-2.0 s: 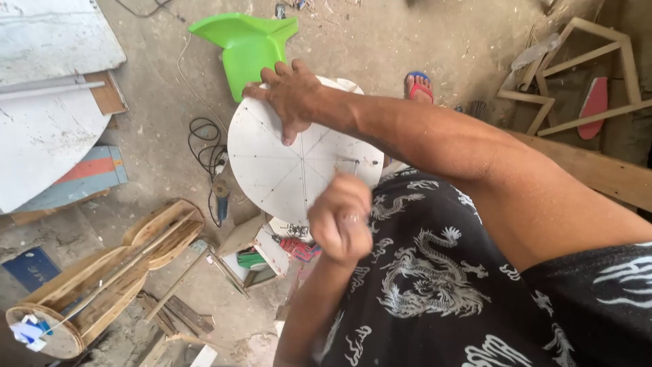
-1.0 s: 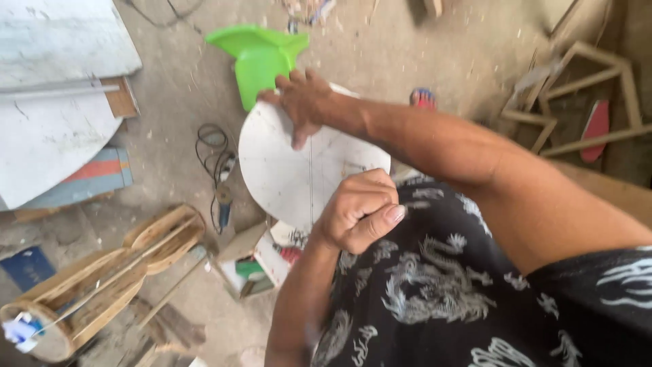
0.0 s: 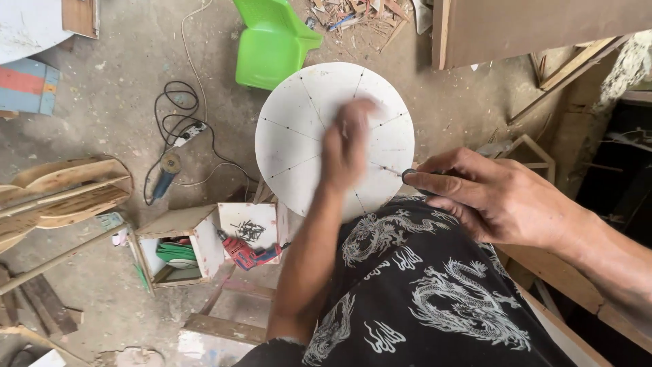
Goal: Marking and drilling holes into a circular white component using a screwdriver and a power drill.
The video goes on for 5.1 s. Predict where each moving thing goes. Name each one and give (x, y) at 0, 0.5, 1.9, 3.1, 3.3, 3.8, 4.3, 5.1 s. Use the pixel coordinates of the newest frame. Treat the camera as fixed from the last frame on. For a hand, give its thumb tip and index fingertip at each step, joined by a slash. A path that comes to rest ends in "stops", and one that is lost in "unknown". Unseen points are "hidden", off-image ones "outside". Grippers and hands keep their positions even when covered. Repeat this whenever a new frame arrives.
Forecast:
green-handled screwdriver: (410, 177) (418, 172) hidden (421, 175) (423, 176) (423, 175) (408, 186) (400, 186)
left hand: (361, 118)/(375, 113) (331, 62)/(306, 71) (322, 69)/(304, 73) (324, 68)/(306, 73) (325, 67)/(306, 74) (325, 67)/(307, 73) (322, 68)/(310, 73) (330, 68)/(311, 71)
right hand: (435, 208)/(413, 177) (436, 198)/(431, 166) (378, 177)/(377, 171) (443, 186)/(443, 175) (443, 184)/(440, 177) (445, 184)/(445, 178) (435, 211)/(418, 196) (416, 197)/(428, 191)

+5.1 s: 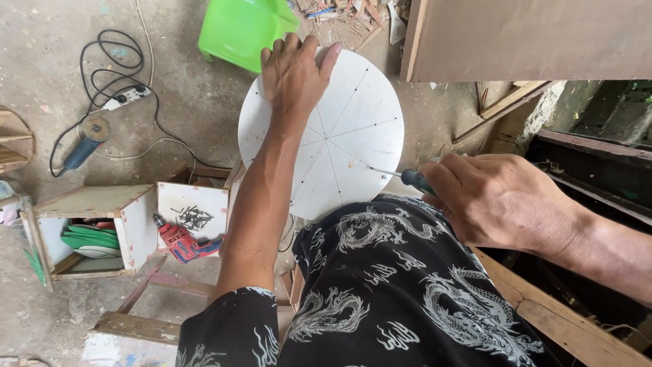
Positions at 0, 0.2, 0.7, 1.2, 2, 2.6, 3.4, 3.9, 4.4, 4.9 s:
green-handled screwdriver: (412, 178) (417, 178) (411, 179) (421, 171) (419, 164) (413, 182) (413, 178) (407, 193) (410, 190) (404, 190)
right hand: (428, 191)/(440, 186) (447, 195)/(439, 179) (441, 199)/(428, 173) (435, 189)/(436, 161) (437, 139)/(452, 166) (432, 206)/(451, 191) (421, 190)/(444, 196) (419, 209)/(449, 218) (419, 211)/(442, 203) (415, 216)/(434, 206)

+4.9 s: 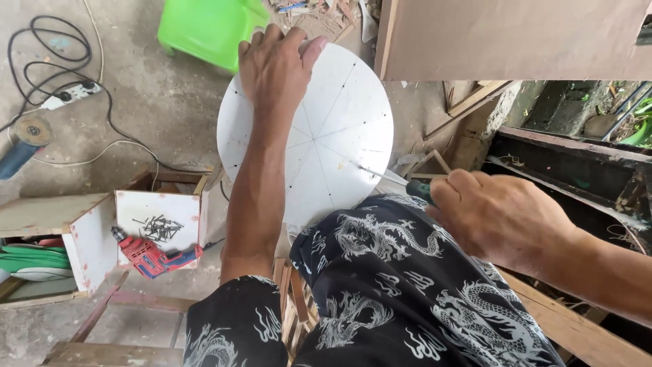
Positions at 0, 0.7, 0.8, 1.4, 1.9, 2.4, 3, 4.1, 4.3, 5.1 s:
green-handled screwdriver: (416, 189) (413, 175) (423, 176) (427, 173) (422, 181) (420, 175) (408, 190) (421, 190) (415, 183) (409, 167)
right hand: (430, 216)/(448, 204) (420, 189)/(456, 205) (434, 167)/(450, 188) (450, 168)/(458, 179) (431, 179)/(454, 198) (434, 182)/(447, 198) (437, 207)/(429, 201) (443, 223)/(440, 196) (475, 200)/(426, 181) (416, 179)/(438, 190)

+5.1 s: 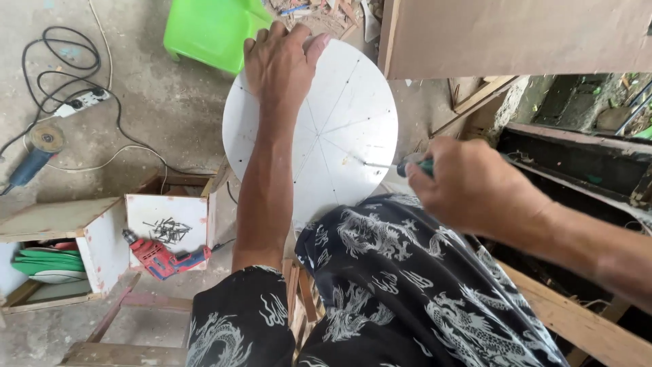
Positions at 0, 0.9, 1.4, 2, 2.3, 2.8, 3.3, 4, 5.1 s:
green-handled screwdriver: (409, 168) (442, 201) (444, 200) (436, 195) (423, 192) (430, 197) (430, 193) (430, 185) (429, 199)
right hand: (416, 180)/(438, 190) (456, 225)/(457, 191) (460, 225)/(457, 190) (489, 220)/(447, 188) (488, 216)/(429, 195) (443, 220)/(445, 199) (447, 212)/(457, 201) (445, 199)/(460, 207) (449, 221)/(455, 204)

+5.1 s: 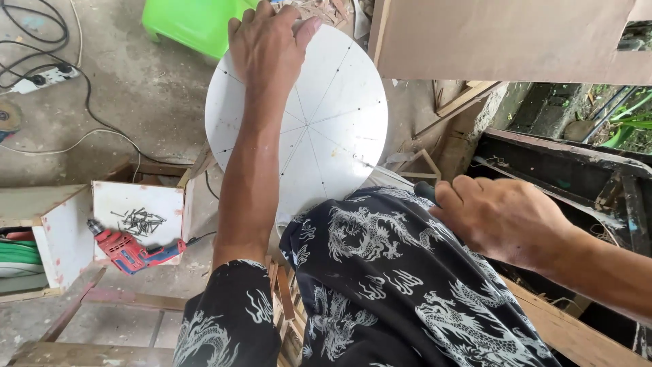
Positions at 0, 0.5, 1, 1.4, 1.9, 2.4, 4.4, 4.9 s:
green-handled screwdriver: (423, 190) (429, 185) (430, 175) (510, 108) (357, 32) (297, 98) (152, 219) (152, 219)
red power drill: (129, 251) (129, 251) (129, 251) (129, 251) (129, 251) (129, 251) (119, 254) (49, 314)
wooden stand with round white top: (302, 121) (303, 123) (306, 120) (308, 118) (329, 122) (334, 125) hidden (267, 100)
right hand: (442, 212)/(448, 196) (435, 201)/(448, 183) (440, 171)/(450, 195) (518, 147)/(521, 125) (388, 51)/(386, 54) (363, 87)/(341, 68) unknown

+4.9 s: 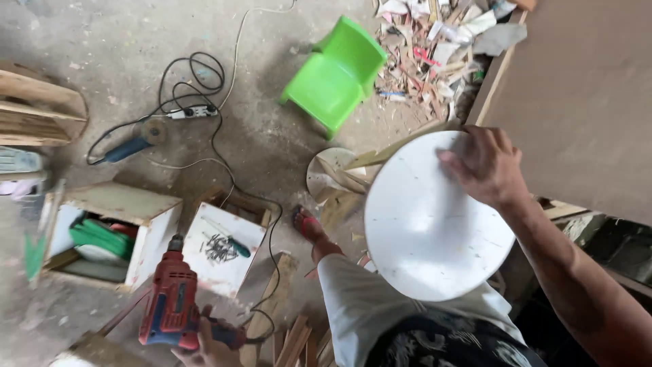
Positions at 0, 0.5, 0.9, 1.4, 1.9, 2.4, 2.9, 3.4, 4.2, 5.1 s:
red power drill: (175, 303) (301, 348) (364, 332) (394, 313) (396, 312) (403, 303) (397, 300) (388, 295) (387, 291) (384, 290)
wooden stand with round white top: (440, 216) (499, 238) (497, 242) (482, 249) (485, 251) (481, 252) (481, 252) (481, 252) (484, 252) (487, 252)
left hand: (203, 320)/(198, 318) outside outside outside/(419, 352) outside/(423, 345) outside/(456, 328) outside/(441, 321) (515, 365)/(437, 311) (513, 356)/(422, 305) (517, 351)/(430, 310)
right hand: (443, 160)/(460, 129) (450, 178)/(464, 169) (451, 174)/(455, 177) (436, 176)/(434, 185) (449, 175)/(432, 184) (438, 159)/(466, 179) (436, 155)/(471, 181) (437, 154)/(473, 179) (453, 160)/(448, 189) (446, 160)/(473, 186)

